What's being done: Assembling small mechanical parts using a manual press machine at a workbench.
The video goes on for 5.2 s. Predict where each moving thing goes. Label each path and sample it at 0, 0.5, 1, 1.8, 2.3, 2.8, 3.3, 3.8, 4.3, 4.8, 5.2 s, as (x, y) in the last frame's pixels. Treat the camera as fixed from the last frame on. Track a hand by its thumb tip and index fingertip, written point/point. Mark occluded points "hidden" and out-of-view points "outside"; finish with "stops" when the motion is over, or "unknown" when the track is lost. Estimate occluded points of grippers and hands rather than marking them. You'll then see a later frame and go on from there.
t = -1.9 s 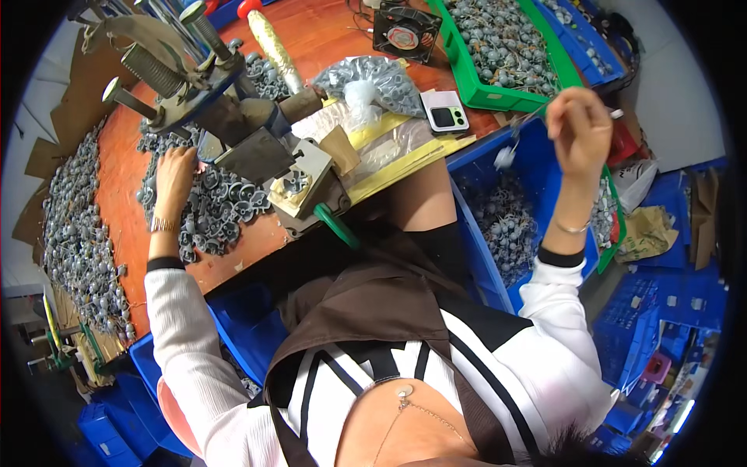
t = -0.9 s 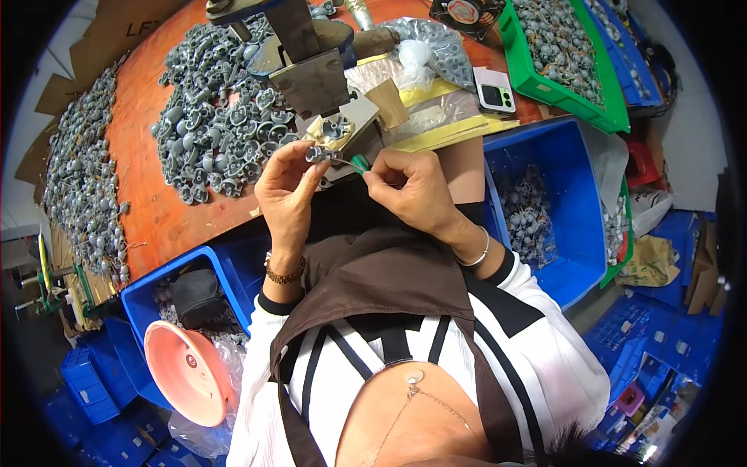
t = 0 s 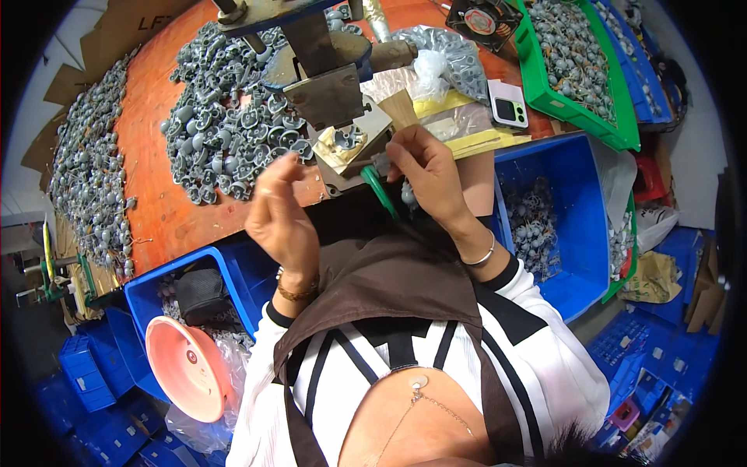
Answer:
press lever with red knob: (375, 15) (375, 15) (372, 19) outside stops
gray cap with cord: (410, 195) hidden hidden hidden (544, 237) hidden hidden hidden hidden hidden hidden
gray insert with strap: (381, 162) (337, 146) (333, 145) (343, 143) (537, 195) hidden hidden hidden hidden hidden hidden
round gray plastic housing: (348, 139) (348, 139) (348, 139) (348, 139) (549, 185) hidden hidden hidden hidden hidden hidden
gray insert with strap: hidden hidden hidden hidden hidden hidden hidden hidden (244, 104) (298, 141) (321, 154)
left hand: (285, 180)/(290, 161) (339, 158)/(331, 147) (340, 154)/(336, 139) (257, 142)/(248, 130) (241, 116)/(234, 108) (346, 149)/(347, 138) (342, 151)/(350, 140) (332, 154)/(346, 137) (239, 116)/(239, 104) (281, 132)/(271, 108) (302, 149)/(313, 131)
right hand: (390, 148)/(392, 149) (354, 149)/(361, 146) (384, 12)/(379, 7) (374, 145)/(382, 136) (564, 199)/(566, 197) (542, 37)/(552, 44) (577, 52)/(576, 57) (529, 48)/(538, 58) (642, 64)/(633, 56) (402, 183)/(401, 193) (371, 185)/(384, 200)

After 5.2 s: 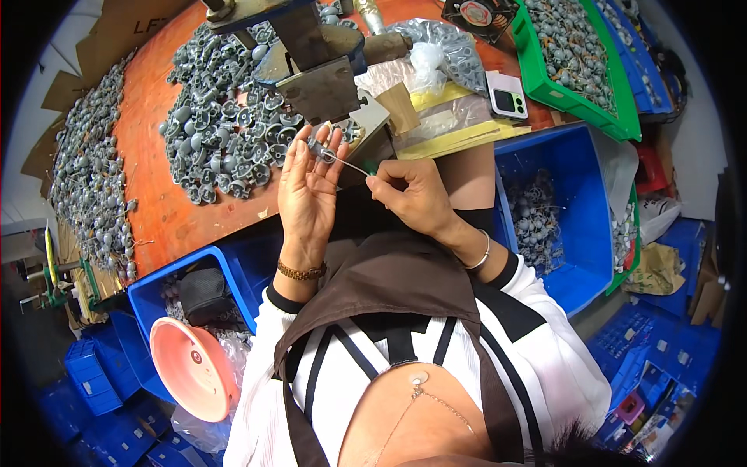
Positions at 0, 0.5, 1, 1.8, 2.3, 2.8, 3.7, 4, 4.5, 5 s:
gray insert with strap: (320, 149) (318, 157) (358, 146) (422, 133) (337, 145) (343, 134) (344, 147) (452, 175) hidden hidden
round gray plastic housing: (348, 132) (348, 132) (348, 132) (348, 132) (348, 132) (348, 132) (348, 132) (456, 164) hidden hidden
left hand: (300, 145)/(311, 127) (299, 154)/(314, 133) (365, 194)/(382, 176) (349, 200)/(368, 179) (341, 153)/(332, 139) (343, 148)/(341, 136) (340, 171)/(337, 172) (243, 166)/(216, 151) (240, 133)/(223, 121) (223, 135)/(207, 126)
right hand: (371, 180)/(384, 194) (363, 177)/(369, 187) (380, 162)/(369, 170) (419, 130)/(417, 130) (358, 146)/(363, 144) (389, 93)/(390, 90) (378, 148)/(385, 132) (477, 162)/(481, 158) (588, 89)/(587, 91) (555, 29)/(559, 28)

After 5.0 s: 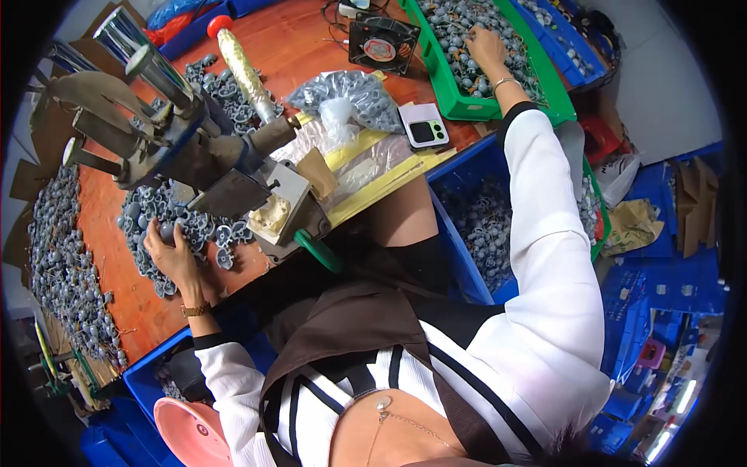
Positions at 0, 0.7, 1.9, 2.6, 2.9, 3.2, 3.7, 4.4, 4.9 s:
gray cap with cord: hidden hidden outside (357, 259) (354, 264) (350, 268) (344, 275) hidden hidden
gray insert with strap: hidden hidden hidden (232, 222) (257, 227) (272, 230) (293, 242) (291, 236) (269, 216)
round gray plastic housing: (167, 231) (240, 226) (274, 211) stops
left hand: (175, 223)/(160, 216) (246, 233)/(232, 213) (177, 196)/(180, 187) (227, 230)/(220, 206) (255, 235)/(243, 216) (277, 241)/(259, 214) (305, 255)/(304, 242) (273, 250)/(252, 233) (273, 225)/(261, 222)
right hand: (469, 38)/(473, 36) (466, 40)/(469, 38) outside (354, 227)/(348, 233) (306, 247)/(319, 261) (298, 246)/(311, 258) (306, 226)/(300, 242) (299, 221)/(299, 216) (284, 220)/(291, 217)

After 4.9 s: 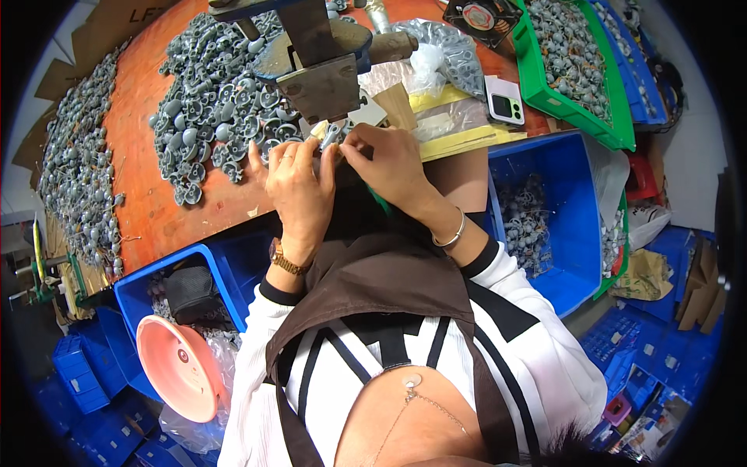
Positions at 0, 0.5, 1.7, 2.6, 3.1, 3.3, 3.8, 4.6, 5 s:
gray insert with strap: (330, 138) (333, 134) (427, 183) hidden hidden hidden hidden hidden hidden
round gray plastic housing: (341, 127) (341, 127) (427, 169) hidden hidden hidden hidden hidden hidden
gray cap with cord: hidden hidden hidden hidden (561, 80) (607, 65) (548, 131) (501, 197) hidden
left hand: (333, 148)/(320, 142) (333, 146)/(333, 138) (275, 155)/(247, 125) (254, 130)/(252, 119) (342, 146)/(339, 132) (339, 143)/(343, 124) (344, 152)/(357, 122) (190, 111)/(192, 97) (200, 105)/(201, 94)
right hand: (345, 147)/(353, 146) (394, 3)/(384, 11) (446, 172)/(456, 168) (544, 23)/(542, 28) (582, 64)/(577, 68) (632, 65)/(627, 58) (593, 99)/(580, 90) (508, 147)/(496, 144) (457, 165)/(452, 173)

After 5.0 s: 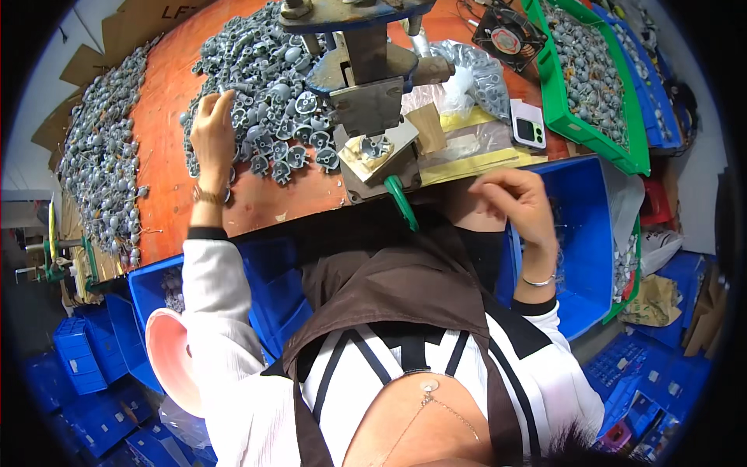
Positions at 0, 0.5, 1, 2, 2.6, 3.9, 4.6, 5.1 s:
press lever with red knob: (417, 37) (417, 37) (417, 37) (417, 37) (440, 29) (415, 36) stops
gray insert with strap: (224, 91) (348, 158) (390, 189) (364, 152) (370, 149) hidden hidden hidden
round gray plastic housing: hidden hidden hidden hidden hidden (295, 147) (377, 148) (374, 147)
left hand: (234, 107)/(237, 96) (352, 171)/(348, 147) (385, 199)/(391, 178) (364, 159)/(358, 146) (363, 162)/(363, 148) (313, 143)/(301, 126) (370, 163)/(354, 141) (244, 100)/(235, 93)
right hand: (484, 185)/(478, 192) (404, 180)/(413, 190) (398, 184)/(398, 197) (381, 162)/(394, 160) (454, 10)/(442, 7) (591, 104)/(588, 109) (583, 73)/(585, 75) (620, 49)/(620, 51)

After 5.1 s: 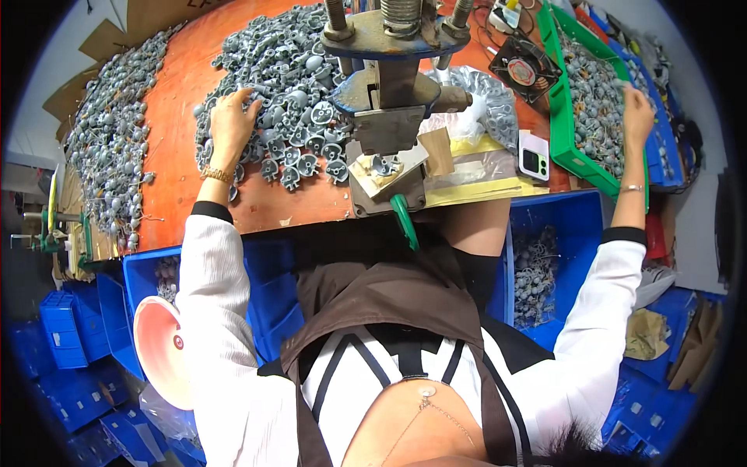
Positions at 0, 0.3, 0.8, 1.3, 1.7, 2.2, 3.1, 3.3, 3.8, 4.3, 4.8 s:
press lever with red knob: (442, 70) (442, 70) (442, 70) (442, 70) (442, 70) (442, 70) (442, 70) (442, 70) (442, 70) (480, 236) (447, 56)
gray cap with cord: (617, 85) (616, 97) (551, 196) (431, 245) hidden hidden hidden hidden hidden hidden hidden
gray insert with strap: hidden (260, 90) (250, 88) (332, 161) (336, 163) (342, 160) (389, 189) (377, 176) (376, 166) stops
left hand: (260, 101)/(253, 93) (270, 94)/(257, 93) (260, 92)/(257, 85) (312, 155)/(313, 133) (326, 164)/(321, 141) (331, 161)/(324, 136) (363, 194)/(346, 162) (375, 194)/(369, 179) (375, 177)/(374, 164) (371, 176)/(371, 164) (263, 126)/(257, 115)
right hand: (630, 87)/(630, 89) (630, 82)/(626, 71) (610, 169)/(591, 161) (432, 223)/(420, 211) (396, 220)/(404, 231) (398, 222)/(407, 236) (408, 180)/(406, 175) (392, 185)/(390, 181) (446, 83)/(445, 83) (440, 243)/(468, 216) (400, 187)/(411, 179)

